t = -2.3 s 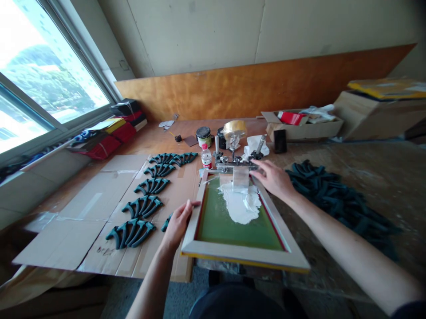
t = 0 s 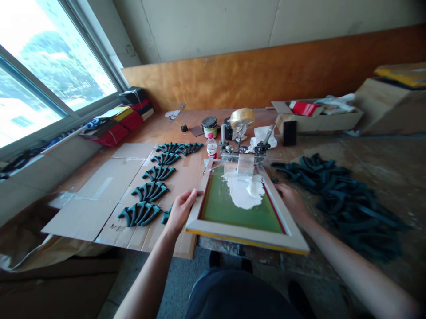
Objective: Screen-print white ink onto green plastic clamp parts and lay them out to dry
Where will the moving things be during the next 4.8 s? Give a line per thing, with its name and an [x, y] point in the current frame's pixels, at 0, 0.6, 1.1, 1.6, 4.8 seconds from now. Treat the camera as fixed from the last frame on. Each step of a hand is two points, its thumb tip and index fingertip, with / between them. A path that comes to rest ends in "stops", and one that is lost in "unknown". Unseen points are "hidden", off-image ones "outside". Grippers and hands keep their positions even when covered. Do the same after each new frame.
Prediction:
screen printing frame with green mesh: [240, 202] [236, 208] [236, 207] [251, 158] [279, 150]
small squeegee: [246, 167] [243, 212] [247, 200] [251, 131] [251, 131]
left hand: [197, 190]/[202, 192] [204, 209]/[203, 203] [204, 208]/[202, 202] [186, 150]/[201, 155] [197, 157]/[196, 156]
right hand: [271, 189]/[264, 184] [253, 209]/[250, 213] [246, 203]/[242, 199] [258, 195]/[264, 195] [253, 198]/[248, 196]

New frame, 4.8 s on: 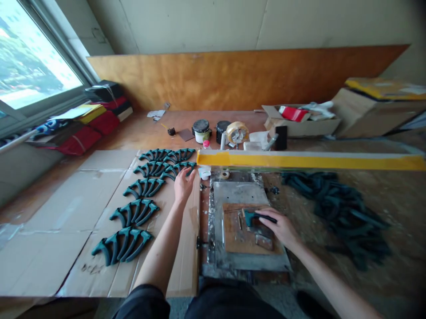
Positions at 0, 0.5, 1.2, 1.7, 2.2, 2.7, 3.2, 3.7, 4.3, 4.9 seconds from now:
screen printing frame with green mesh: [286, 163] [263, 162] [241, 225] [243, 227] [265, 226] [286, 166] [286, 166] [286, 166] [286, 166] [256, 232]
small squeegee: [258, 139] [258, 139] [263, 220] [281, 263] [307, 145] stops
green plastic clamp part: [256, 216] [251, 220] hidden hidden hidden [246, 213] [179, 214] [180, 217] [183, 222] [183, 222]
green plastic clamp part: hidden hidden hidden hidden hidden hidden [295, 177] [291, 176] [277, 203] hidden
left hand: [195, 171]/[192, 169] [198, 165]/[208, 181] [209, 228]/[203, 217] [210, 228]/[204, 218] [202, 204]/[209, 204] [239, 218]/[239, 220] [182, 224]/[185, 223] [181, 231]/[185, 224] [186, 212]/[187, 211] [206, 216]/[210, 216]
right hand: [262, 218]/[255, 213] [259, 227]/[247, 223] [253, 214]/[251, 217] [264, 236]/[254, 238] [275, 177]/[273, 168] [255, 221]/[256, 224] [297, 184]/[297, 173] [298, 184]/[295, 178] [293, 210]/[277, 198] [279, 211]/[270, 206]

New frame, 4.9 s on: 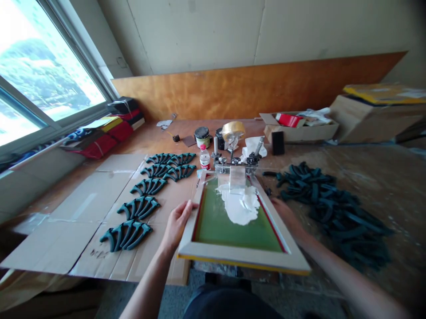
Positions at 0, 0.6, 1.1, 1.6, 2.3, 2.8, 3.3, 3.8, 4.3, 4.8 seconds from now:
screen printing frame with green mesh: [235, 218] [230, 219] [231, 221] [246, 169] [249, 153] [249, 153] [234, 219] [232, 219] [232, 221] [239, 191]
small squeegee: [237, 179] [239, 224] [240, 219] [236, 155] [236, 155] [236, 155] [236, 155] [235, 215] [241, 234] [237, 175]
green plastic clamp part: hidden hidden hidden [241, 217] [164, 218] [168, 226] stops
green plastic clamp part: hidden hidden hidden hidden [276, 199] [241, 217] hidden hidden hidden [241, 219]
left hand: [192, 202]/[198, 205] [200, 220]/[197, 210] [201, 219]/[197, 210] [180, 164]/[194, 167] [176, 218]/[179, 224] [185, 188]/[185, 191] [194, 208]/[197, 203] [199, 222]/[196, 212] [200, 221]/[196, 211] [181, 179]/[195, 182]
right hand: [265, 206]/[258, 202] [250, 222]/[246, 226] [244, 222]/[239, 220] [254, 201]/[259, 202] [276, 200]/[275, 195] [249, 216]/[241, 212] [262, 198]/[258, 192] [245, 214]/[242, 217] [245, 228]/[240, 228] [262, 184]/[262, 182]

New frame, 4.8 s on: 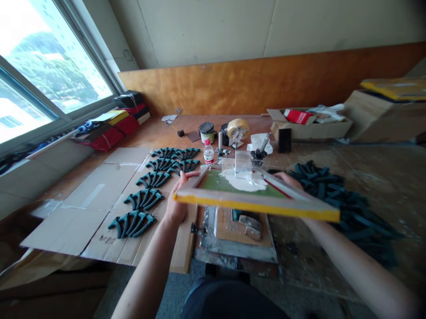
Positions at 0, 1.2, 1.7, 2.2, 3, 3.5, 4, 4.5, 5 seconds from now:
screen printing frame with green mesh: [243, 188] [252, 149] [252, 149] [241, 207] [233, 217] [236, 219] [254, 152] stops
small squeegee: [243, 164] [243, 164] [243, 164] [243, 164] [240, 215] [242, 185] hidden hidden hidden
green plastic clamp part: [244, 215] [165, 222] [166, 220] stops
green plastic clamp part: hidden [289, 193] [240, 214] hidden hidden hidden [242, 213] [187, 228] [162, 226]
left hand: [186, 173]/[199, 177] [172, 218]/[173, 228] [182, 171]/[190, 175] [191, 196]/[200, 200] [200, 220]/[197, 212] [197, 212]/[196, 204] [188, 161]/[197, 159] [191, 227]/[195, 232] [170, 224]/[172, 236]
right hand: [266, 182]/[266, 180] [289, 197]/[287, 196] [246, 217]/[238, 209] [263, 208]/[260, 208] [250, 215]/[246, 219] [244, 182]/[242, 167] [249, 214]/[253, 215] [280, 209]/[279, 206] [328, 201]/[335, 190]

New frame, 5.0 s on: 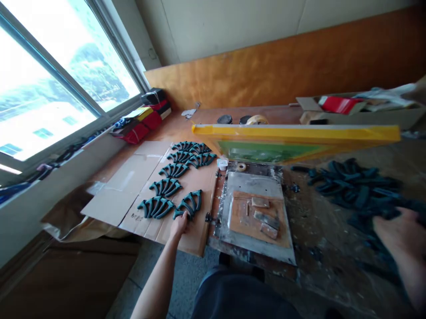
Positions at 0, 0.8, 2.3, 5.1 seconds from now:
screen printing frame with green mesh: [276, 144] [253, 208] [267, 160] [285, 148]
green plastic clamp part: [385, 214] hidden [260, 211] hidden
left hand: [187, 211]/[188, 221] [208, 191]/[213, 191] [198, 149]/[213, 156] [205, 182]/[200, 175]

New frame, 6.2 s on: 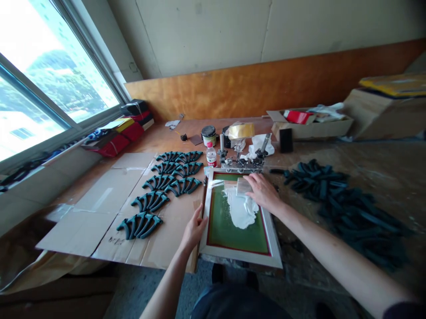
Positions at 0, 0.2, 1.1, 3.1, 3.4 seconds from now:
screen printing frame with green mesh: [241, 207] [238, 215] [242, 213] [242, 202] [237, 216]
small squeegee: [244, 187] [239, 200] [243, 172] [243, 172] [237, 185]
right hand: [249, 191]/[246, 180] [249, 206]/[246, 208] [253, 173]/[253, 161] [264, 208]/[259, 206] [254, 187]/[252, 176]

